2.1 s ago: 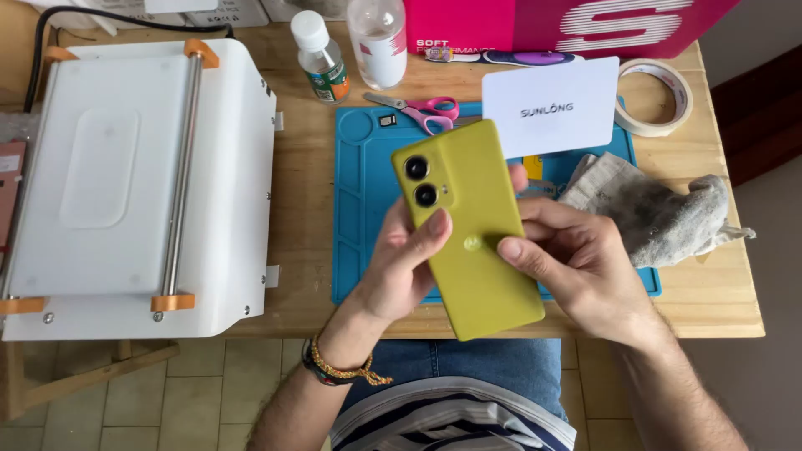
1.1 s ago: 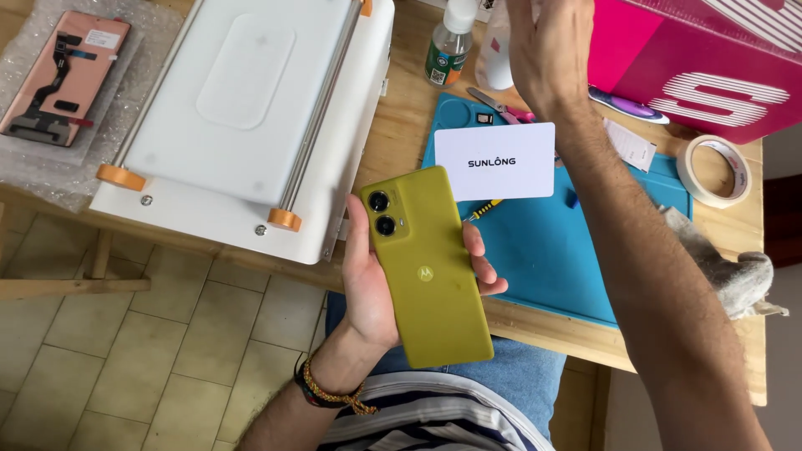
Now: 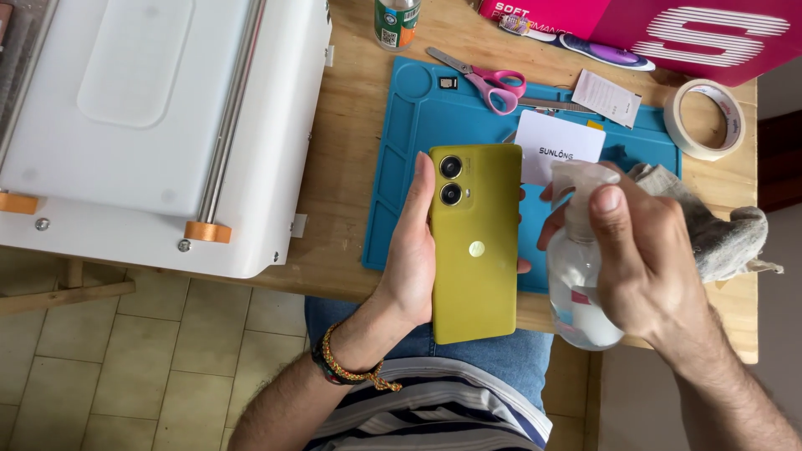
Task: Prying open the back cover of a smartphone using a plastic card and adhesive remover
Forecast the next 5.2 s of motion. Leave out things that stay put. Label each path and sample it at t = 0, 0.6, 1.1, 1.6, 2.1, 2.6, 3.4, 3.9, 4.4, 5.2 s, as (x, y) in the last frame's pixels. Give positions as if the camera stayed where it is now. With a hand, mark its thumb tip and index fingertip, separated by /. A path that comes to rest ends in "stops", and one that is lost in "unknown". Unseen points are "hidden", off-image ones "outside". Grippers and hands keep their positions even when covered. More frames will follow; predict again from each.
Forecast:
yellow-green smartphone: (475, 243) (447, 288) (432, 239) (508, 203) (510, 205) (534, 168) (575, 264) (557, 279) (546, 275) (542, 277)
white plastic SUNLONG card: (559, 150) (523, 186) (520, 147) (621, 179) (622, 189) (652, 179) (613, 336) (597, 347) stops
clear spray bottle: (581, 266) outside (462, 20) (462, 20) hidden hidden hidden hidden hidden hidden
left hand: (419, 157)/(511, 171) (382, 207)/(478, 213) (379, 163)/(477, 170) (486, 129)/(559, 186) (484, 138)/(555, 197) (565, 176)/(566, 167) (564, 304)/(598, 214) (532, 321)/(589, 241) (531, 305)/(564, 250) (532, 307)/(563, 253)
right hand: (607, 187)/(543, 205) outside unknown

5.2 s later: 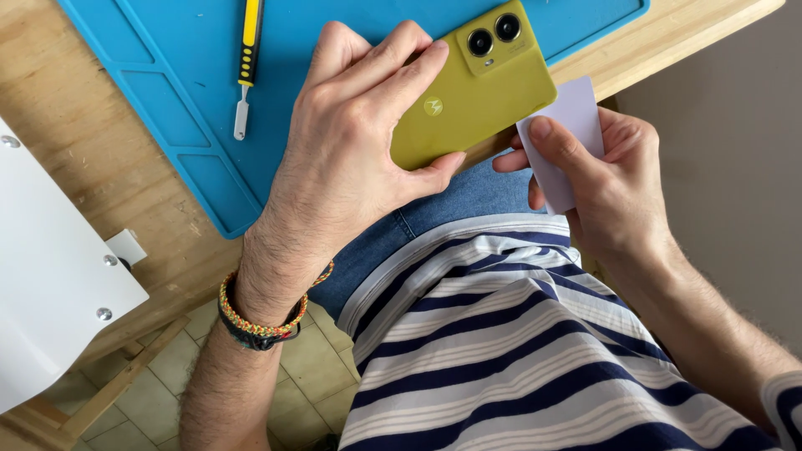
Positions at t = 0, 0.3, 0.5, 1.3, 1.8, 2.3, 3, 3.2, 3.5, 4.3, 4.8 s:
white plastic SUNLONG card: (563, 143) (563, 142) (555, 150) (547, 157) (546, 160) (540, 169) (535, 175) (533, 176) (535, 176) (535, 174) (541, 169)
left hand: (460, 144)/(444, 49) (461, 144)/(445, 48) (460, 145)/(443, 47) (464, 144)/(443, 50) (465, 140)/(444, 51) (464, 145)/(441, 51) (465, 147)/(441, 53) (465, 145)/(441, 52) (464, 147)/(435, 98) (451, 155)/(416, 93) (446, 158)/(417, 102)
right hand: (533, 118)/(518, 126) (531, 121)/(518, 133) (528, 123)/(516, 136) (518, 132)/(509, 147) (516, 137)/(505, 146) (512, 142)/(502, 152) (507, 146)/(498, 156) (509, 146)/(497, 154) (510, 147)/(501, 148) (513, 144)/(499, 141) (509, 141)/(492, 150)

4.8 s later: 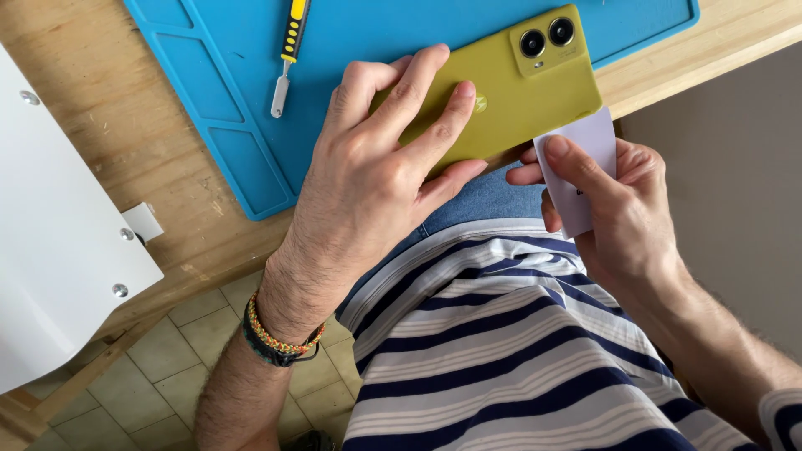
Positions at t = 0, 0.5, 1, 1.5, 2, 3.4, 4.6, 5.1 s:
yellow-green smartphone: (489, 99) (487, 98) (488, 100) (485, 100) (486, 100) (487, 98) (485, 92) outside
white plastic SUNLONG card: (578, 170) (573, 173) (567, 181) (563, 181) (549, 195) (555, 182) (536, 186) outside
left hand: (484, 152)/(465, 91) (486, 148)/(465, 90) (486, 148)/(465, 89) (483, 149)/(464, 89) (482, 152)/(462, 90) (494, 143)/(477, 64) (485, 152)/(473, 16) (470, 4)/outside
right hand: (549, 140)/(527, 148) (544, 144)/(526, 153) (538, 146)/(523, 148) (535, 148)/(518, 151) (525, 147)/(502, 162) (551, 135)/(520, 163) (544, 145)/(509, 169) outside

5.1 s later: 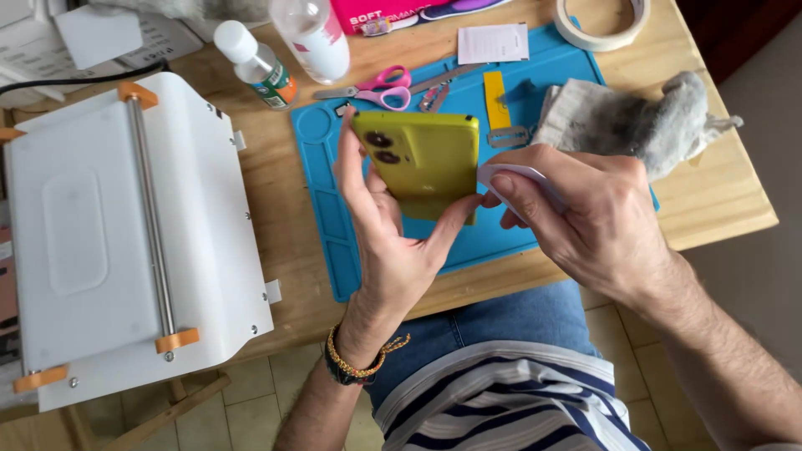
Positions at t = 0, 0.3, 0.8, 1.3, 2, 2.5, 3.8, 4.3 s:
yellow-green smartphone: (424, 160) (400, 177) (390, 191) (400, 183) (403, 181) (433, 178) (441, 169) (447, 172)
white plastic SUNLONG card: (524, 185) (491, 195) (471, 200) (473, 195) (470, 210) (500, 205) (511, 167) (507, 164)
left hand: (473, 199)/(348, 128) (446, 190)/(375, 126) (421, 192)/(377, 178) (431, 190)/(381, 192) (433, 188)/(371, 183) (458, 182)/(408, 184) (451, 177)/(429, 150) (463, 168)/(439, 152)
right hand: (502, 181)/(490, 179) (459, 201)/(463, 192) (435, 205)/(441, 195) (442, 193)/(450, 189) (462, 187)/(459, 193) (487, 191)/(485, 191) (495, 148)/(482, 149) (474, 162)/(483, 161)

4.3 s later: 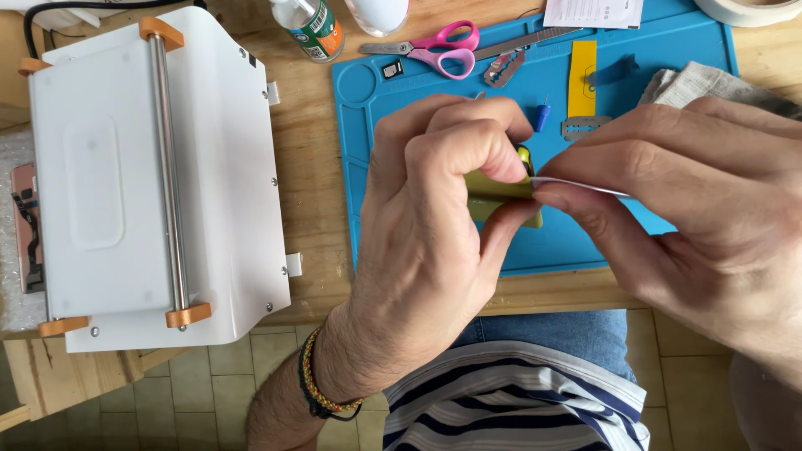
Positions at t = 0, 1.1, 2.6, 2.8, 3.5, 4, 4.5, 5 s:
yellow-green smartphone: (499, 190) hidden (583, 198) (580, 204) (570, 184) (567, 165) (567, 173) (602, 186)
white plastic SUNLONG card: (580, 188) (654, 200) (640, 210) (635, 214) (635, 200) (627, 194) (627, 194) (637, 217)
left hand: (520, 182)/(494, 170) (596, 161)/(621, 145) (584, 189)/(615, 172) (564, 188)/(613, 174) (599, 169)/(608, 152) (600, 177)/(612, 133) (603, 181)/(604, 142) (668, 177)/(633, 158)
right hand: (535, 178)/(548, 178) (597, 191)/(604, 178) (587, 199)/(591, 193) (583, 203)/(588, 197) (583, 200)/(589, 189) (591, 184)/(589, 186) (590, 182)/(589, 185) (604, 185)/(613, 208)

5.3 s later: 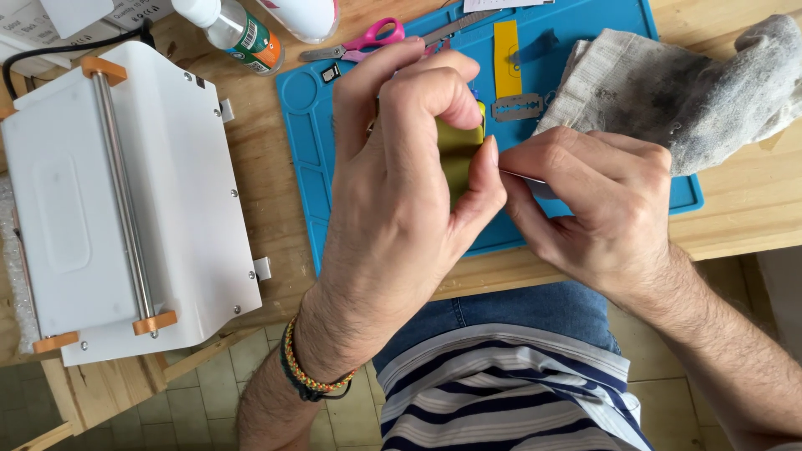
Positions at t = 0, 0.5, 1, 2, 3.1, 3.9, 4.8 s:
yellow-green smartphone: (454, 153) (438, 148) (434, 147) (431, 148) (435, 152) (433, 158) (338, 185)
white plastic SUNLONG card: (531, 183) (526, 189) (536, 196) (529, 196) (533, 201) (521, 201) (444, 199)
left hand: (471, 129)/(459, 120) (473, 148)/(467, 123) (466, 135)/(475, 123) (467, 142)/(480, 116) (456, 138)/(480, 119) (472, 157)/(473, 139) (326, 166)/(269, 157)
right hand: (495, 156)/(504, 172) (504, 165)/(508, 182) (509, 168)/(513, 188) (504, 172)/(502, 184) (503, 184)/(508, 192) (496, 183)/(499, 190) (427, 190)/(435, 197)

